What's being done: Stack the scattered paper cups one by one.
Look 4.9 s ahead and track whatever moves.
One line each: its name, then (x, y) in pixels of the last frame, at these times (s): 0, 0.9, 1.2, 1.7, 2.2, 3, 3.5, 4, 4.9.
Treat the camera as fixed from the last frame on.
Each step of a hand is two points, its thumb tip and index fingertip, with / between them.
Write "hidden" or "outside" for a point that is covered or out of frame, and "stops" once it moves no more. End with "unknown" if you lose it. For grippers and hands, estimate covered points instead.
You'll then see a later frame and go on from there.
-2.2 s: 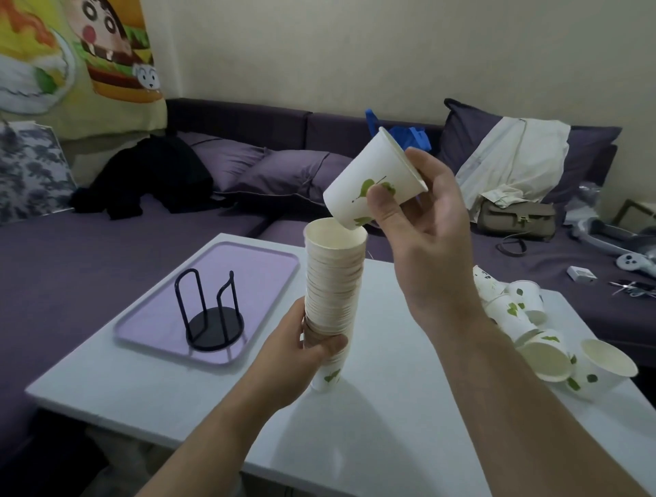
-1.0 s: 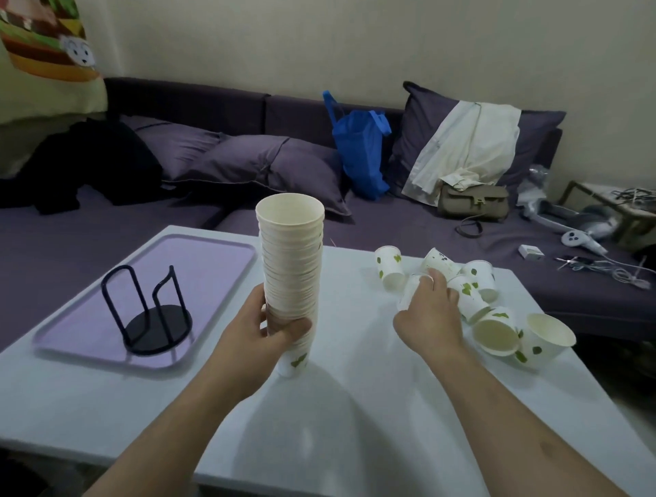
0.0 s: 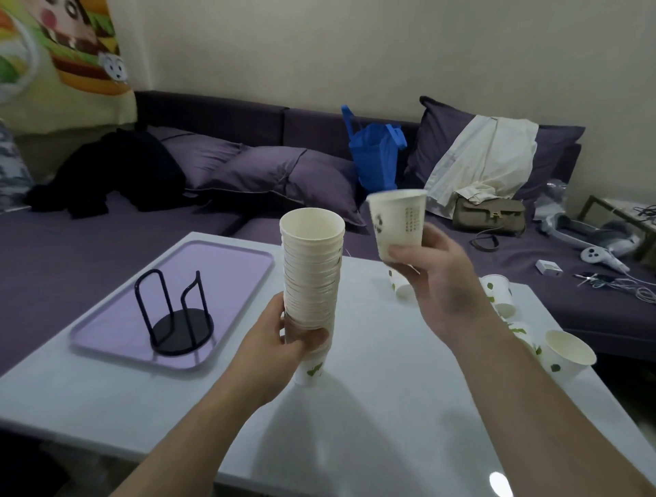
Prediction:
white printed paper cup: (398, 224) (305, 223) (309, 224) hidden hidden hidden hidden hidden hidden
white leaf-print paper cup: (524, 337) (524, 337) (524, 337) (518, 340) (515, 341) (408, 379) (386, 395) (324, 395) (283, 342)
white leaf-print paper cup: (565, 357) (565, 357) (565, 357) (565, 357) (565, 357) (592, 358) (486, 318) (336, 151) (303, 213)
left hand: (323, 333)/(312, 295) (316, 336)/(308, 299) (324, 334)/(306, 291) (330, 379)/(283, 328) (324, 433)/(293, 433) (412, 397)/(384, 359) (400, 412)/(370, 378) (351, 419)/(336, 380) (329, 351)/(319, 316)
right hand: (389, 255)/(386, 229) (306, 243)/(326, 193) (312, 257)/(332, 216) (486, 356)/(489, 335) (505, 371)/(505, 355) (524, 353)/(525, 341) (513, 318)/(501, 311) (386, 148)/(372, 139) (327, 247)/(335, 221)

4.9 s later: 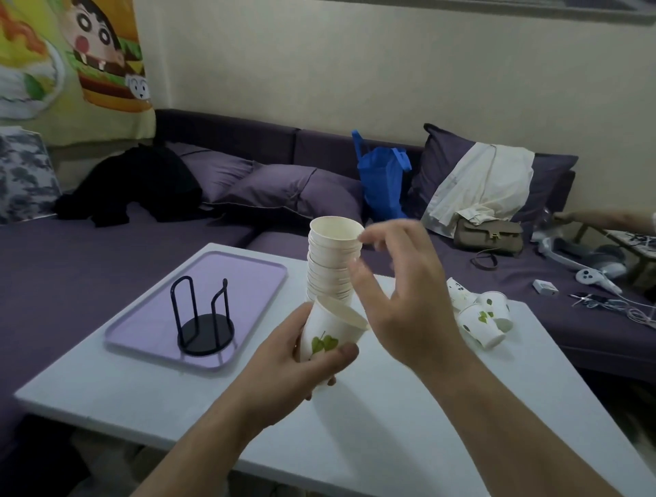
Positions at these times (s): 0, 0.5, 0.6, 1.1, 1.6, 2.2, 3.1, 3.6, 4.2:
tall stack of paper cups: (330, 287) (330, 287) (330, 287) (329, 302) (330, 293) (330, 289) (331, 290) (336, 295) (335, 294)
white leaf-print paper cup: (330, 332) (405, 219) (404, 192) (339, 230) hidden hidden hidden hidden hidden
white leaf-print paper cup: (481, 326) (481, 326) (481, 326) (481, 326) (481, 326) (475, 320) (460, 331) (423, 193) (348, 216)
left hand: (354, 347)/(345, 319) (351, 313)/(312, 275) (347, 314)/(306, 271) (341, 319)/(321, 281) (342, 316)/(324, 285) (343, 314)/(325, 281) (342, 314)/(325, 280) (345, 320)/(337, 290) (343, 320)/(329, 284)
right hand: (356, 261)/(361, 240) (407, 206)/(422, 186) (404, 179)/(419, 163) (329, 238)/(341, 208) (427, 320)/(439, 295) (459, 336)/(483, 304) (454, 334)/(468, 317) (425, 179)/(430, 172) (334, 229)/(350, 183)

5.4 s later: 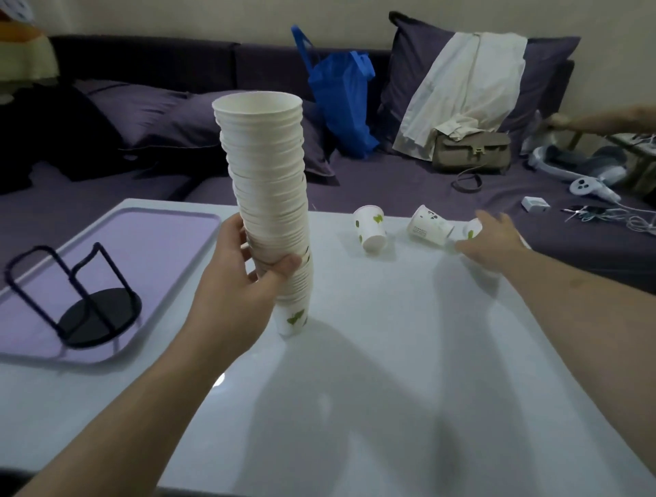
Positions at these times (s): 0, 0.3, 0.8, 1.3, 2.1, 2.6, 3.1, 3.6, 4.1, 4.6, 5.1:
tall stack of paper cups: (275, 215) (271, 218) (225, 240) (175, 257) (179, 249) (198, 225) (202, 219) (185, 249) (172, 269) (182, 264) (188, 251)
white leaf-print paper cup: (478, 233) (493, 243) (282, 53) hidden outside hidden hidden hidden hidden hidden hidden
white leaf-print paper cup: (370, 229) (370, 229) (370, 229) (370, 229) (370, 229) (354, 221) (338, 236) (238, 68) outside (45, 61) (142, 110)
left hand: (290, 259)/(263, 217) (286, 261)/(262, 218) (245, 276)/(221, 239) (191, 291)/(168, 244) (197, 286)/(171, 242) (221, 264)/(191, 222) (223, 259)/(197, 219) (202, 292)/(179, 238) (191, 308)/(169, 253) (197, 304)/(176, 248) (204, 294)/(178, 244)
right hand: (462, 247)/(479, 214) (485, 254)/(496, 235) (309, 79)/(345, 41) (68, 35)/outside (89, 155)/(129, 52) (353, 240)/(362, 200) (337, 241)/(347, 220) (239, 45)/(270, 41) (28, 33)/outside (67, 108)/(125, 36) (201, 156)/(215, 91)

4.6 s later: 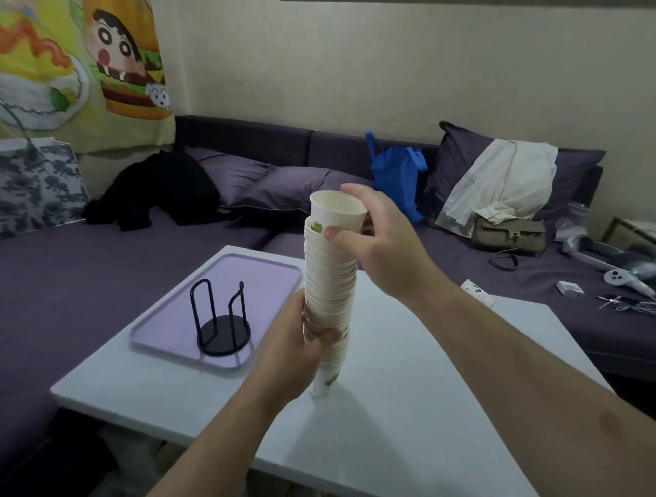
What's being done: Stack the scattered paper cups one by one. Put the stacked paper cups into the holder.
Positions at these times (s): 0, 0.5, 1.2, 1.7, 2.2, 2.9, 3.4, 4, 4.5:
tall stack of paper cups: (328, 305) (333, 298) (343, 273) (339, 274) (341, 288) (328, 303) (326, 297) (349, 277) (349, 275)
white panda-print paper cup: (477, 294) (477, 294) (471, 290) (454, 302) (406, 213) (332, 210) hidden hidden hidden
left hand: (333, 332)/(327, 295) (335, 326)/(330, 292) (349, 304)/(338, 275) (349, 306)/(336, 276) (342, 316)/(341, 284) (333, 331)/(332, 298) (335, 320)/(326, 287) (286, 308)/(274, 284) (209, 339)/(203, 334)
right hand: (328, 229)/(338, 188) (368, 249)/(369, 211) (462, 313)/(467, 277) (453, 313)/(458, 293) (395, 211)/(407, 192) (332, 216)/(335, 187) (337, 316)/(342, 260) (331, 324)/(349, 296) (346, 379)/(356, 373)

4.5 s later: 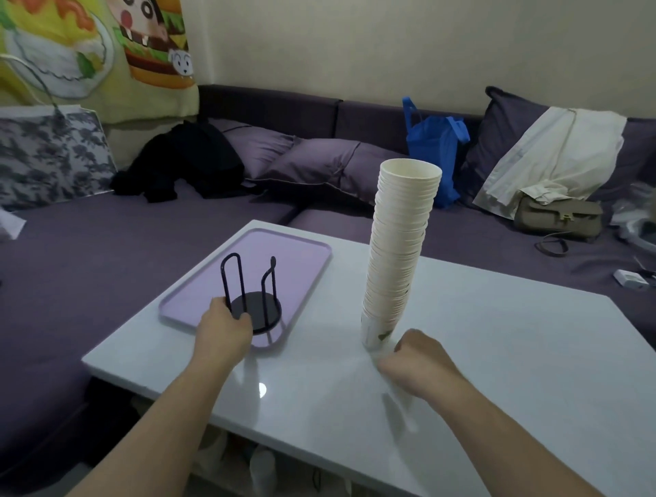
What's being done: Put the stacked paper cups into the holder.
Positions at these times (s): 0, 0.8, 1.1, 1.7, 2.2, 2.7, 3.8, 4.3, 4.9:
tall stack of paper cups: (396, 254) (396, 254) (396, 254) (396, 254) (395, 249) (395, 232) (455, 250) (381, 233) (349, 278)
black wire cup holder: (253, 301) (289, 306) (320, 347) (335, 358) (354, 375) stops
left hand: (239, 317)/(233, 312) (266, 305)/(265, 307) (297, 356)/(300, 356) (312, 372)/(313, 363) (377, 240)/(390, 156) (354, 184)/(360, 168) (351, 338)/(338, 295) (363, 364)/(350, 316) (348, 361)/(335, 289)
right hand: (388, 368)/(398, 362) (290, 341)/(303, 312) (326, 385)/(331, 351) (390, 354)/(406, 338) (368, 337)/(385, 308) (406, 329)/(414, 293) (538, 199)/(567, 165) (389, 168)/(427, 101) (344, 232)/(365, 167)

